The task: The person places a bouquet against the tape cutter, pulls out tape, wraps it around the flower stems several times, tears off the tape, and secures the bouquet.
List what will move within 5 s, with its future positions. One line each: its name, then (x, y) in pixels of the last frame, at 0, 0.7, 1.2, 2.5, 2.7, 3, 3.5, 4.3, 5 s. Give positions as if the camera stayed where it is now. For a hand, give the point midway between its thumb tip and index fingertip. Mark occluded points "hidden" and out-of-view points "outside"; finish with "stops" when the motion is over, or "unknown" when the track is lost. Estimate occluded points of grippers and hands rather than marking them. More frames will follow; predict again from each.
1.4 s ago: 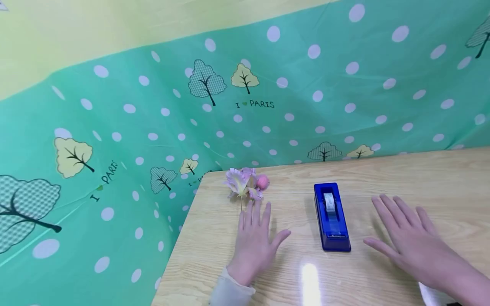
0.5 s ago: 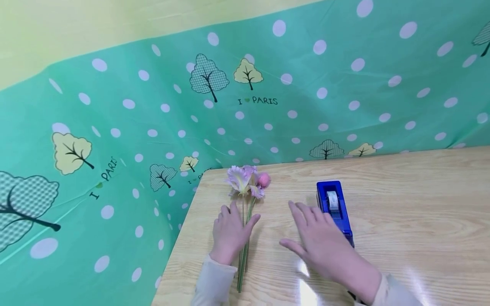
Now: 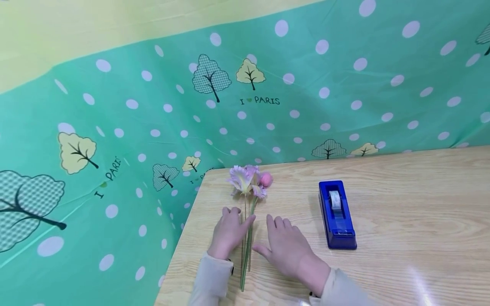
pink and purple flower bouquet: (249, 184) (249, 185) (250, 186) (244, 175) (242, 173) (240, 174) (236, 177) (228, 199) (248, 211)
left hand: (244, 216) (250, 229) (252, 230) (254, 222) (255, 221) (256, 221) (248, 222) (259, 232) (283, 244)
right hand: (258, 233) (251, 244) (249, 243) (254, 249) (254, 248) (256, 248) (264, 250) (277, 265) (319, 280)

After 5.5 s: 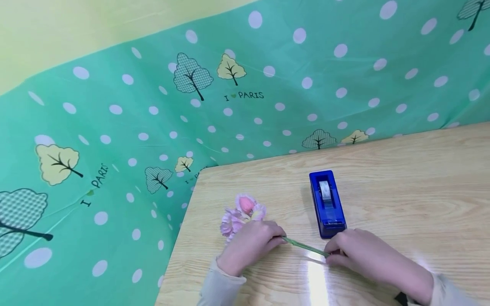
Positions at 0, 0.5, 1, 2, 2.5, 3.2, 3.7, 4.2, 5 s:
pink and purple flower bouquet: (244, 217) (253, 223) (264, 225) (268, 227) stops
left hand: (284, 244) (298, 242) (304, 239) (318, 239) (316, 237) (318, 236) (318, 237) (318, 236) (322, 234)
right hand: (326, 268) (342, 255) (358, 248) (361, 241) (354, 236) (333, 223) (327, 216) (333, 220) (333, 232)

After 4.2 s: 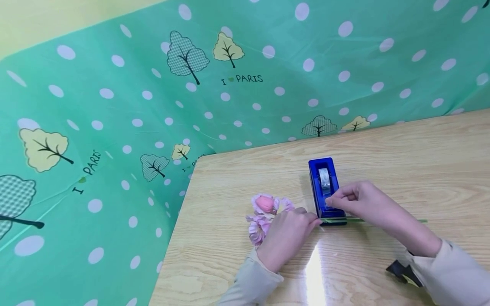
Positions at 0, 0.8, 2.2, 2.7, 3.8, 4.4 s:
strip of clear tape: (328, 201) (329, 210) (330, 211) (331, 211) (332, 217) (333, 216)
left hand: (317, 224) (320, 223) (323, 222) (323, 223) stops
right hand: (332, 208) (332, 221) (333, 229) (334, 228) (340, 243) (341, 217)

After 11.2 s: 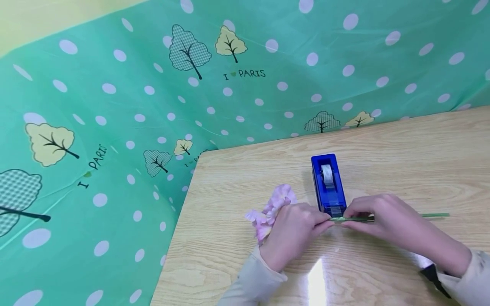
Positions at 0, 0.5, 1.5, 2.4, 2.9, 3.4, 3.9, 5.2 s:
pink and purple flower bouquet: (271, 212) (271, 214) (269, 214) (271, 216) (271, 217) (272, 217) (272, 217) (278, 220)
right hand: (342, 227) (343, 226) (339, 226) (333, 217) (336, 217) (336, 218) (336, 217) (343, 218)

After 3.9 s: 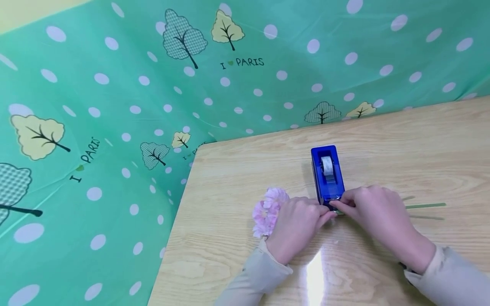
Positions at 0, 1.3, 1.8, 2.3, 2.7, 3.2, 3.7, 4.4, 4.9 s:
pink and purple flower bouquet: (271, 211) (277, 214) (271, 213) (267, 212) (257, 209) (241, 205) (236, 203) stops
strip of clear tape: (335, 209) (339, 211) (338, 208) (341, 206) (330, 201) (313, 190) (306, 183) stops
left hand: (329, 218) (337, 220) (336, 217) (334, 217) (321, 209) (301, 193) (297, 194) (294, 189) (294, 186)
right hand: (336, 210) (343, 211) (342, 209) (341, 198) (329, 201) (322, 201) (304, 178) (304, 192) (302, 193)

